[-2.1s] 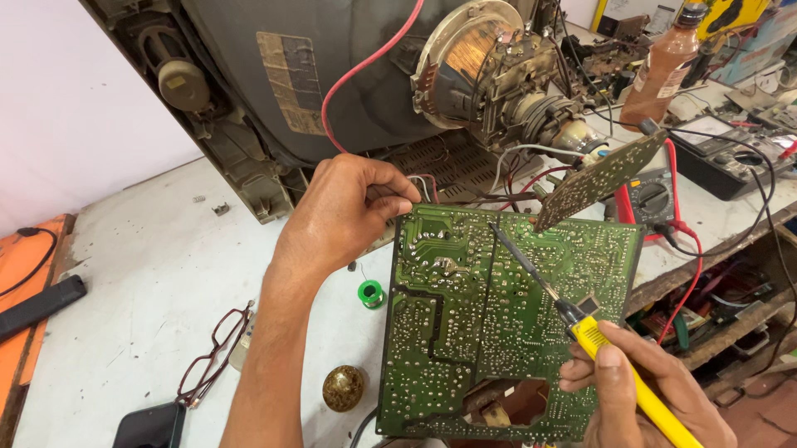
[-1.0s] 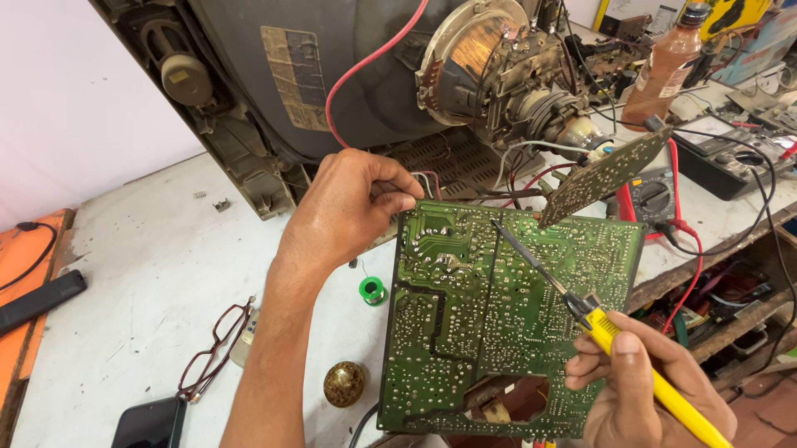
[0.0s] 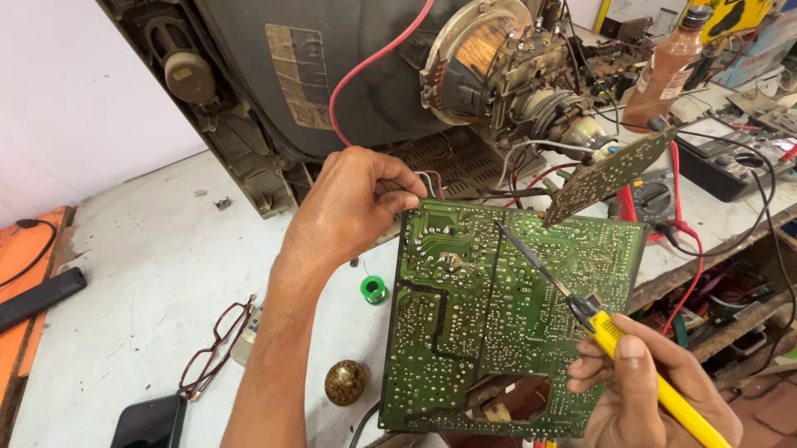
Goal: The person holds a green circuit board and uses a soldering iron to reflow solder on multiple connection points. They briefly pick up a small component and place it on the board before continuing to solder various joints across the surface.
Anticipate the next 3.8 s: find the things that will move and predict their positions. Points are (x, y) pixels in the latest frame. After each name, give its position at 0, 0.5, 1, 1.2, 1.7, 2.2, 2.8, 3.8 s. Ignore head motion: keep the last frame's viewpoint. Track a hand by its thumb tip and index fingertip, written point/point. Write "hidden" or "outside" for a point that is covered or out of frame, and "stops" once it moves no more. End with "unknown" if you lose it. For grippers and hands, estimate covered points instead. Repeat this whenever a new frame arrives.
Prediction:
yellow soldering iron: (605, 330) (601, 329) (601, 329) (601, 329) (600, 328) (598, 328) (600, 330) (647, 338)
right hand: (636, 331)/(625, 319) (633, 332)/(622, 317) (629, 332)/(620, 317) (629, 332)/(619, 317) (630, 334)/(618, 318) (629, 334)/(618, 319) (628, 335)/(619, 321) (686, 342)/(669, 332)

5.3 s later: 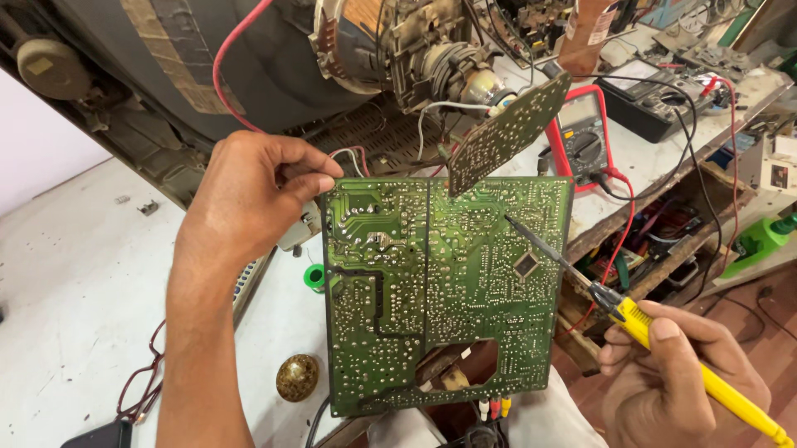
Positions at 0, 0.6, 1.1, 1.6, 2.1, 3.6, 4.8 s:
yellow soldering iron: (633, 319) (604, 345) (580, 360) (566, 355) stops
right hand: (675, 322)/(644, 324) (639, 347)/(618, 348) (607, 370)/(607, 358) (590, 359)/(587, 352) (585, 352)/(588, 345) (580, 354)/(580, 348) (587, 355)/(588, 347)

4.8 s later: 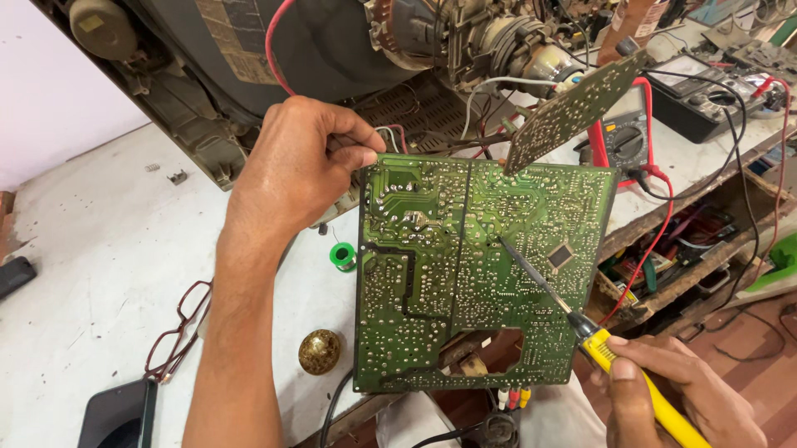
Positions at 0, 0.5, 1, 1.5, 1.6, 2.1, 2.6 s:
yellow soldering iron: (599, 347) (604, 353) (620, 353) (677, 348) (677, 349) (696, 351) (740, 332)
right hand: (623, 350)/(624, 343) (628, 356)/(628, 347) (652, 365)/(645, 358) (717, 356)/(690, 359) (710, 356)/(681, 360) (747, 359)/(709, 353) (754, 371)/(744, 345)

